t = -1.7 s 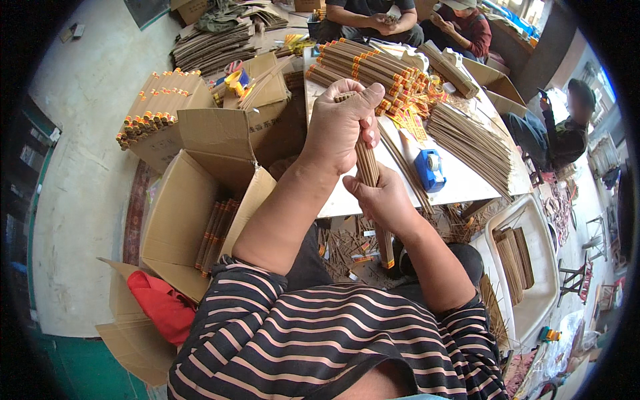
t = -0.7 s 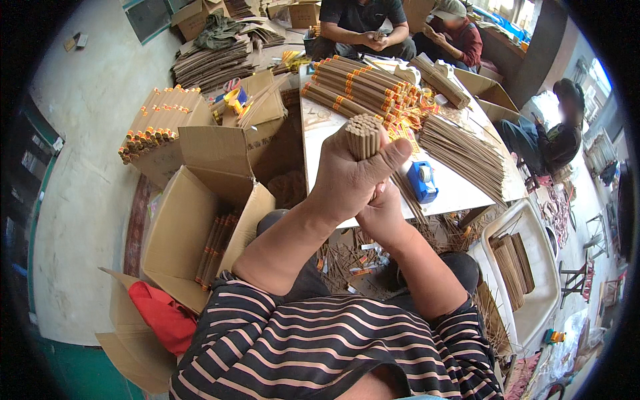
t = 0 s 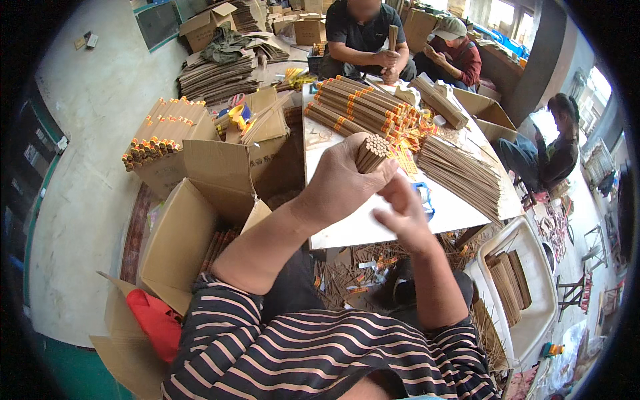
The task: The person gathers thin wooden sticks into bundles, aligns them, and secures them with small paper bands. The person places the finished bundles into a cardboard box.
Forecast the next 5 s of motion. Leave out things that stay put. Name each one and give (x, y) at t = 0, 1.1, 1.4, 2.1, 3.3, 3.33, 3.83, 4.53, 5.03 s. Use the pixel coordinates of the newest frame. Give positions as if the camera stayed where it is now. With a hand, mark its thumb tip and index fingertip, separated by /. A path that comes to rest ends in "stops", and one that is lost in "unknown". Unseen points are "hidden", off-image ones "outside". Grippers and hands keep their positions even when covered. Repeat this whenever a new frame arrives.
banded bundle of wooden sticks: (368, 170) (345, 294) (347, 292) (342, 275) (332, 272) (332, 274) (336, 284) stops
red and yellow paper band: hidden hidden hidden hidden (398, 234) (398, 237) (369, 263) stops
left hand: (395, 168)/(382, 164) (372, 262)/(374, 280) (370, 262)/(375, 282) (364, 249)/(365, 271) (355, 243)/(358, 266) (355, 245)/(358, 267) (362, 260)/(367, 273) (358, 253)/(366, 276) (359, 255)/(367, 276)
right hand: (370, 205)/(372, 176) (378, 253)/(371, 256) (377, 267)/(370, 259) (368, 254)/(363, 244) (393, 222)/(393, 223) (392, 228)/(392, 229) (375, 266)/(375, 270) (367, 263)/(372, 270) (368, 266)/(377, 275)

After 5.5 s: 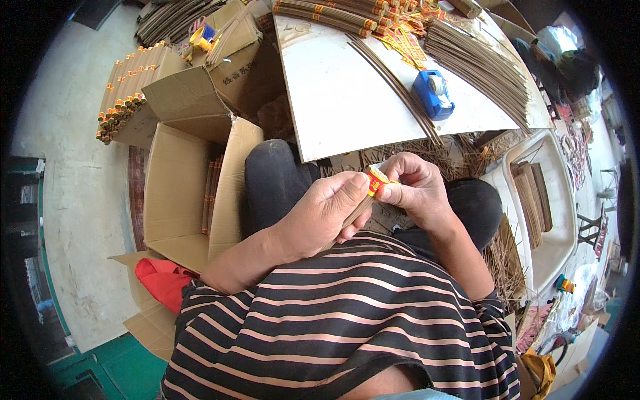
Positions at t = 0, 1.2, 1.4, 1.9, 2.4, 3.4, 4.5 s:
banded bundle of wooden sticks: (342, 220) (342, 220) (343, 220) (343, 217) (354, 226) (352, 228) (348, 236)
red and yellow paper band: (376, 183) (378, 182) (379, 182) (378, 172) (389, 180) (395, 196) (398, 217)
left hand: (361, 173)/(376, 201) (365, 177)/(378, 202) (366, 177)/(379, 201) (369, 175)/(377, 194) (384, 190)/(385, 201) (391, 196)/(394, 183) (377, 186)/(400, 194)
right hand: (376, 188)/(386, 189) (375, 197)/(385, 203) (377, 192)/(385, 200) (378, 184)/(398, 179) (390, 196)/(391, 192) (396, 210)/(383, 195) (400, 221)/(391, 211)

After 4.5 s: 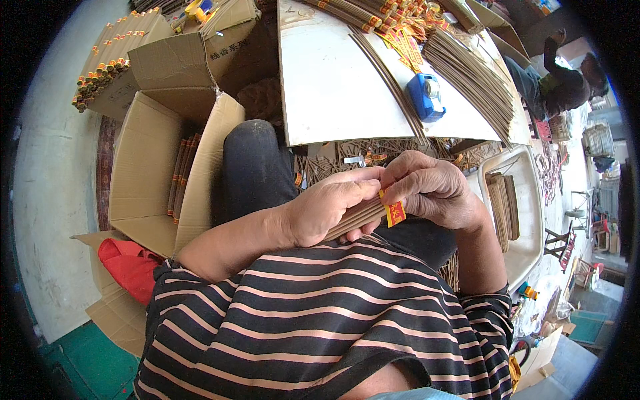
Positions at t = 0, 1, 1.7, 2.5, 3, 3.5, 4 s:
banded bundle of wooden sticks: (340, 224) (330, 210) (335, 220) (348, 216) (384, 123) (387, 113) (385, 114)
red and yellow paper band: (393, 208) (375, 171) (381, 183) (402, 179) (439, 61) (429, 63) (429, 62)
left hand: (374, 176)/(392, 187) (371, 171)/(373, 173) (372, 163)/(388, 189) (402, 175)/(405, 196) (438, 50)/(437, 70) (430, 58)/(431, 69) (428, 56)/(429, 69)
right hand: (397, 212)/(388, 201) (377, 182)/(376, 188) (381, 195)/(380, 164) (392, 198)/(402, 171) (439, 103)/(439, 109) (433, 105)/(433, 108) (436, 120)/(431, 124)

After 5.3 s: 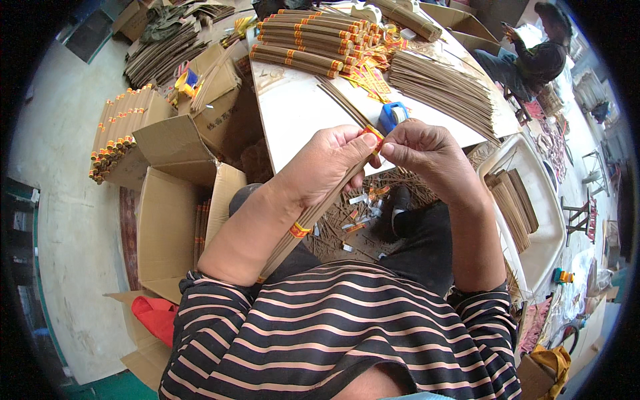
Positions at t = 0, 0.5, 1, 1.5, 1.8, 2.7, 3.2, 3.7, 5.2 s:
banded bundle of wooden sticks: (313, 215) (311, 225) (316, 235) (317, 244) (321, 246) (320, 248) (323, 251) (321, 252) (172, 175)
red and yellow paper band: (372, 136) (370, 142) (374, 154) (375, 166) (378, 171) (375, 169) (376, 174) (377, 172) hidden
left hand: (372, 136)/(378, 153) (371, 144)/(380, 158) (369, 152)/(381, 167) (364, 158)/(382, 175) (364, 155)/(389, 173) (363, 158)/(381, 163) (359, 159)/(383, 170) (362, 153)/(382, 170) (157, 145)/(175, 152)
right hand: (384, 148)/(385, 157) (375, 157)/(387, 162) (377, 170)/(393, 168) (378, 181)/(396, 167) (380, 187)/(389, 162) (391, 173)/(378, 160) (371, 162)/(372, 162) (389, 152)/(373, 153) (263, 221)/(265, 189)

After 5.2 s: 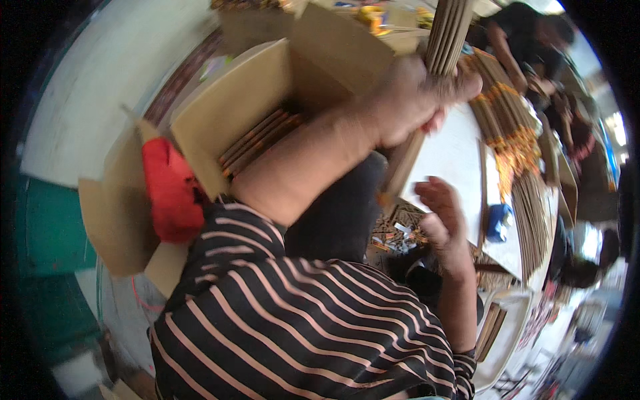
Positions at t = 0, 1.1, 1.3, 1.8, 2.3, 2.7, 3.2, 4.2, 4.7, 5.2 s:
banded bundle of wooden sticks: (425, 105) (255, 140) (263, 137) hidden hidden hidden hidden hidden hidden hidden
bunch of loose wooden sticks: hidden hidden hidden hidden hidden (523, 214) (537, 215) (512, 160) (502, 153) (498, 150)
left hand: (468, 84)/(445, 94) (262, 145)/(267, 143) (260, 153)/(260, 140) (316, 60)/(316, 50) (481, 137)/(483, 131) (479, 144)/(480, 142) (480, 153)/(481, 152) (539, 176)/(547, 157) (535, 165)/(537, 154) (536, 124)/(533, 123)
right hand: (425, 215)/(430, 187) (445, 208)/(445, 210) (454, 213)/(452, 214) (512, 251)/(526, 240) (519, 240)/(524, 233) (521, 240)/(526, 236) (536, 232)/(541, 231) (480, 162)/(479, 157) (462, 164)/(465, 166) (456, 180)/(456, 184)

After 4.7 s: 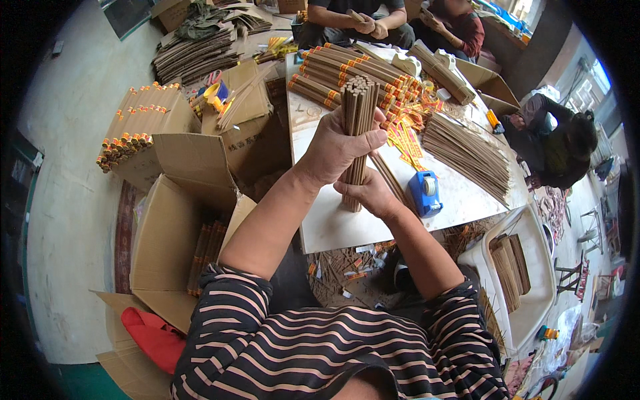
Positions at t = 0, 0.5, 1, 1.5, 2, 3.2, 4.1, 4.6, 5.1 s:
bunch of loose wooden sticks: (356, 150) (337, 161) (339, 193) (342, 207) (344, 210) (343, 215) (346, 212) (348, 212) (351, 207)
left hand: (385, 137)/(384, 121) (335, 108)/(342, 104) (340, 156)/(330, 153) (343, 166)/(341, 166) (345, 167)/(340, 166) (344, 173)/(340, 175) (333, 186)/(353, 163) (337, 187)/(355, 163) (335, 168)/(329, 157)
right hand: (335, 187)/(342, 185) (330, 213)/(338, 212) (339, 232)/(349, 229) (340, 246)/(347, 243) (340, 249)/(347, 249) (340, 251)/(350, 251) (368, 227)/(347, 235) (350, 252)/(349, 251) (350, 250)/(353, 242)

